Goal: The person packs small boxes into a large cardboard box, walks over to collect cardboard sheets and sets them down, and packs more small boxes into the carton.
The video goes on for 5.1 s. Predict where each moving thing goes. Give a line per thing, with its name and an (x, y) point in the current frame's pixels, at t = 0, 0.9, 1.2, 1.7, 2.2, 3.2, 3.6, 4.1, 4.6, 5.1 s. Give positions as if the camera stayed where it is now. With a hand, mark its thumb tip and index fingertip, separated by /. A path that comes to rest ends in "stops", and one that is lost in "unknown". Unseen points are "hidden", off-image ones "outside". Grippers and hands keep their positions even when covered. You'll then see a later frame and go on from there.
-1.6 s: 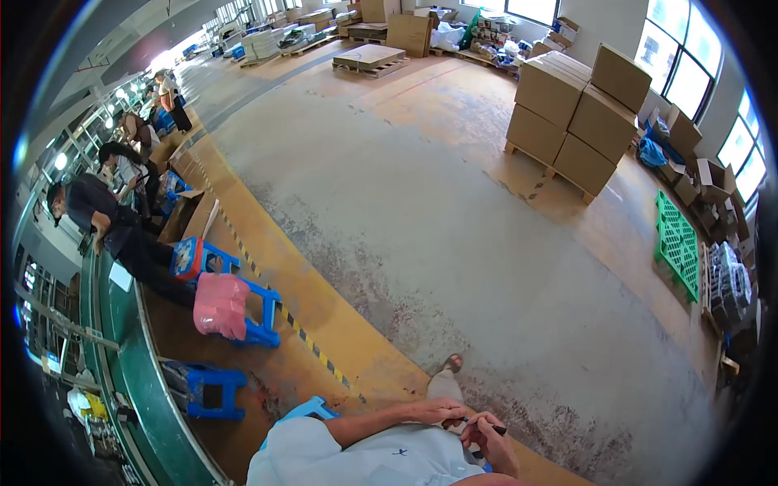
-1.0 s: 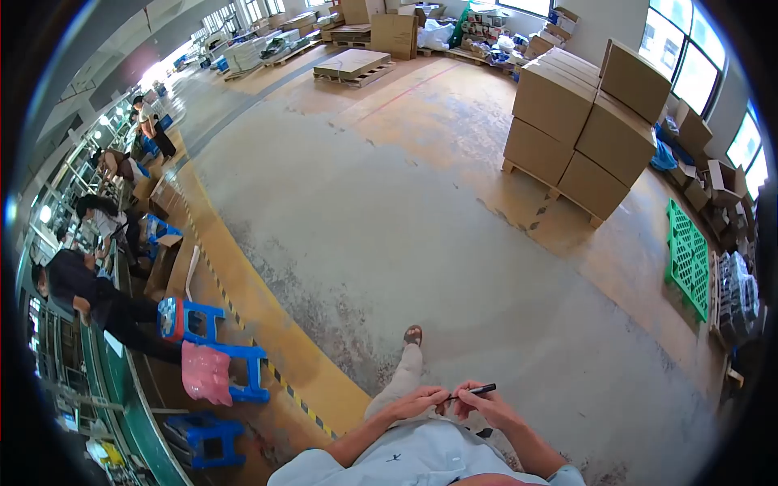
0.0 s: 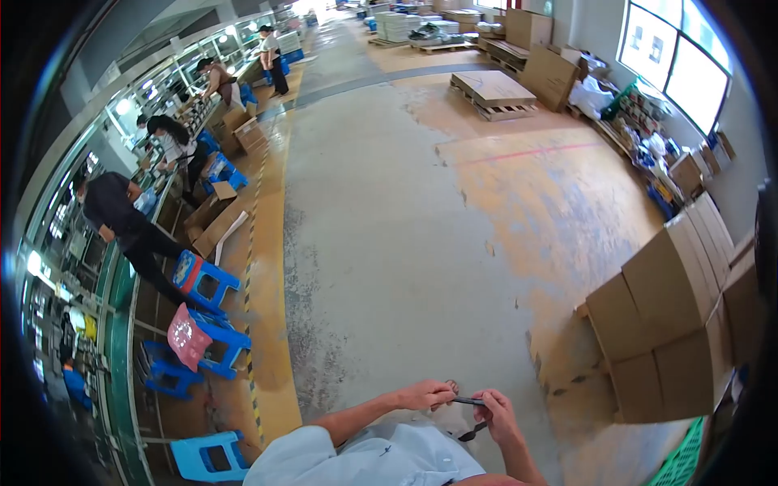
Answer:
black marker pen: (468, 401) (273, 450) outside outside outside hidden hidden hidden hidden hidden
left hand: (452, 394)/(448, 404) (259, 457)/(266, 458) outside outside outside unknown
right hand: (486, 392)/(475, 396) (275, 444)/(279, 444) outside/(232, 484) outside outside unknown

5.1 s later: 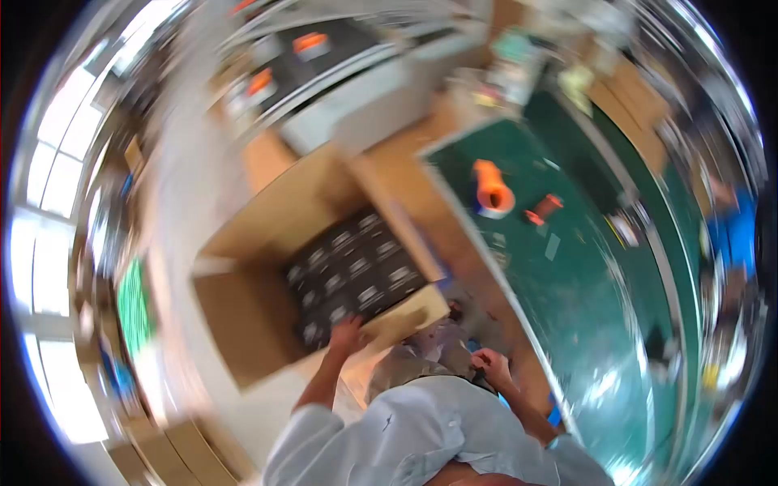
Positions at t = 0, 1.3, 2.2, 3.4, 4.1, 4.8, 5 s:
left hand: (371, 339)/(362, 320) (331, 485)/(336, 484) outside outside outside outside outside
right hand: (472, 359)/(473, 357) (230, 430)/(232, 429) outside outside outside outside outside

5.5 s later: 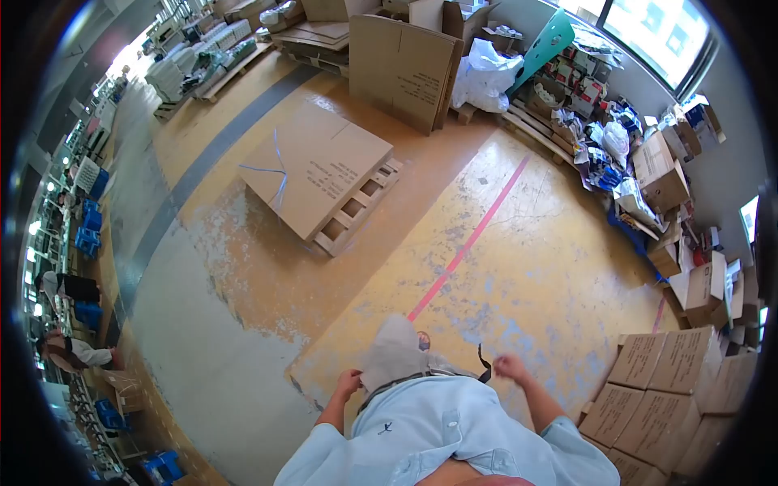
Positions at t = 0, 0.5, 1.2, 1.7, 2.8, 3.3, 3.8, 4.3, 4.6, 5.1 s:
stack of flattened cardboard sheets: (402, 70) (402, 70) (402, 70) (402, 70) (388, 83) (442, 98) (512, 153) (541, 239) (556, 308) (536, 421)
left hand: (362, 373)/(365, 374) (372, 209)/(374, 211) (395, 99)/(393, 102) (404, 29)/(405, 21) (384, 27)/(394, 26) (436, 30)/(447, 31) (504, 75)/(517, 76) (573, 161)/(581, 164) (603, 250)/(607, 255) (603, 451)/(609, 451)
right hand: (494, 365)/(493, 366) (489, 218)/(489, 222) (485, 95)/(485, 98) (441, 26)/(448, 21) (426, 39)/(429, 33) (491, 47)/(494, 42) (543, 99)/(557, 91) (603, 228)/(618, 223) (610, 364)/(628, 356) outside

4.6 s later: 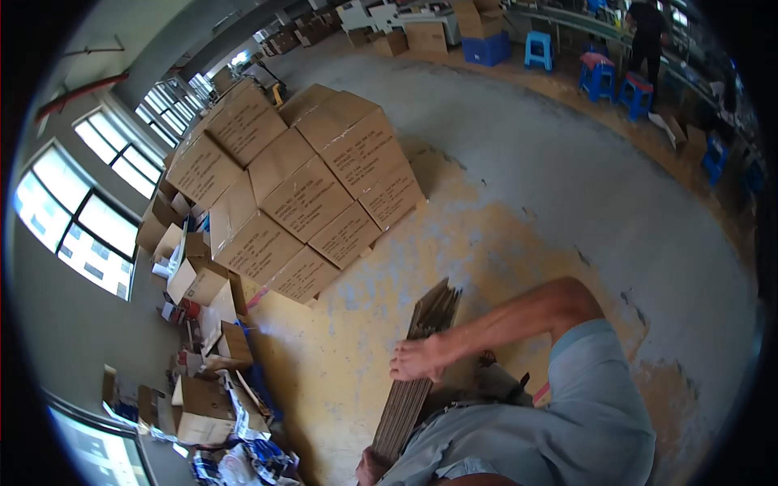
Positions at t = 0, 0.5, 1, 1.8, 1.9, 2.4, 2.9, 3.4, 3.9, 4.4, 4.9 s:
stack of flattened cardboard sheets: (407, 391) (449, 258) (461, 163) (449, 79) (446, 74) (431, 48) (423, 37) (423, 26) (427, 20) (444, 16) (456, 7)
left hand: (374, 462)/(369, 454) (420, 235)/(409, 230) (456, 122)/(445, 124) (442, 48)/(434, 50) (439, 43)/(432, 46) (426, 28)/(423, 29) (414, 21)/(411, 21) (417, 13)/(414, 13) (417, 10)/(416, 9) (434, 4)/(433, 4) (449, 1)/(447, 0)
right hand: (435, 372)/(404, 370) (471, 168)/(448, 166) (473, 78)/(458, 77) (448, 29)/(440, 30) (446, 28)/(438, 28) (434, 15)/(427, 15) (428, 10)/(422, 10) (428, 3)/(424, 3) (432, 0)/outside outside outside

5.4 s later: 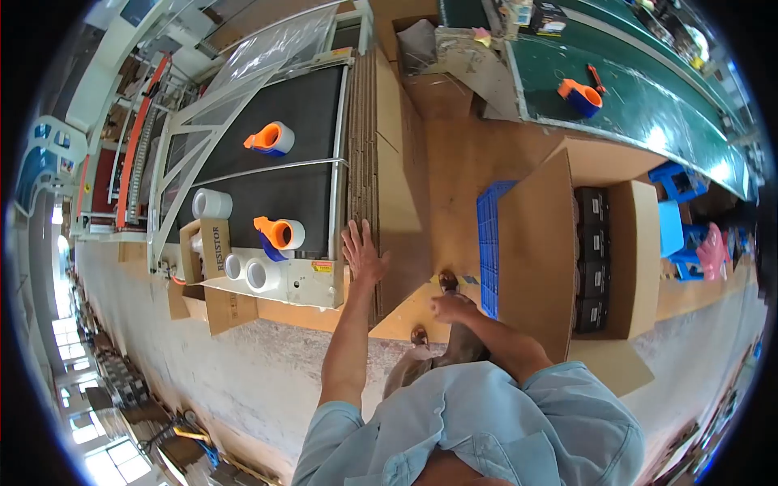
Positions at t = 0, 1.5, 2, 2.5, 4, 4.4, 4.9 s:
stack of flattened cardboard sheets: (383, 176) (394, 119) stops
left hand: (386, 254)/(363, 220) (399, 432)/(399, 430) (447, 444)/(445, 441) (594, 419)/(593, 415) (651, 274)/(643, 261) (649, 270)/(644, 260) (654, 225)/(645, 212)
right hand: (435, 316)/(434, 307) (490, 466)/(493, 461) (524, 473)/(527, 469) (555, 477)/(554, 475) (673, 354)/(671, 354) (694, 298)/(693, 297) (691, 273)/(690, 272)

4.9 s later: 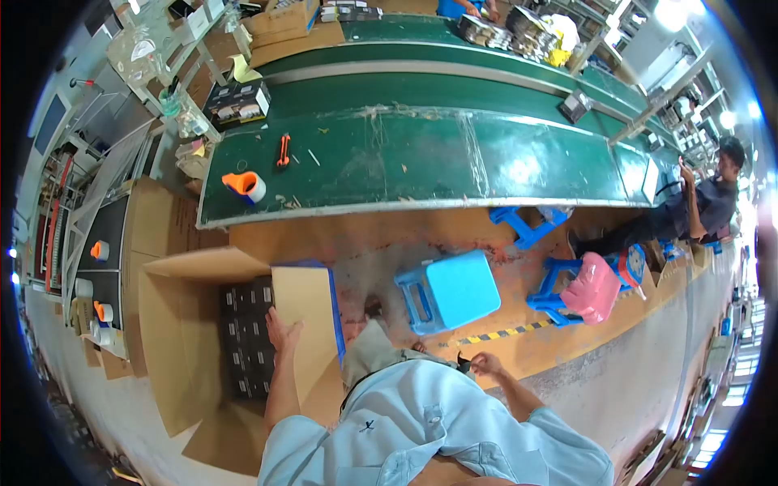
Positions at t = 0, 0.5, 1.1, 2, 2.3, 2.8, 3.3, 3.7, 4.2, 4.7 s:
light blue plastic stool: (449, 293) (449, 293) (449, 293) (416, 267) (418, 279) (387, 258) (397, 252) stops
left hand: (302, 323)/(277, 310) (296, 309)/(276, 298) (293, 308)/(274, 299) (294, 296)/(271, 292) (295, 297)/(274, 295) (293, 298)/(276, 301) (294, 290)/(279, 293) (302, 288)/(286, 291) (349, 217)/(336, 205) (353, 170)/(340, 162)
right hand: (470, 363)/(471, 361) (439, 325)/(441, 324) (438, 303)/(440, 302) (420, 266)/(421, 259) (415, 273)/(415, 263) (398, 271)/(408, 271) (404, 252)/(408, 253) (400, 247)/(396, 243) (432, 200)/(422, 190) (313, 129)/(296, 108)

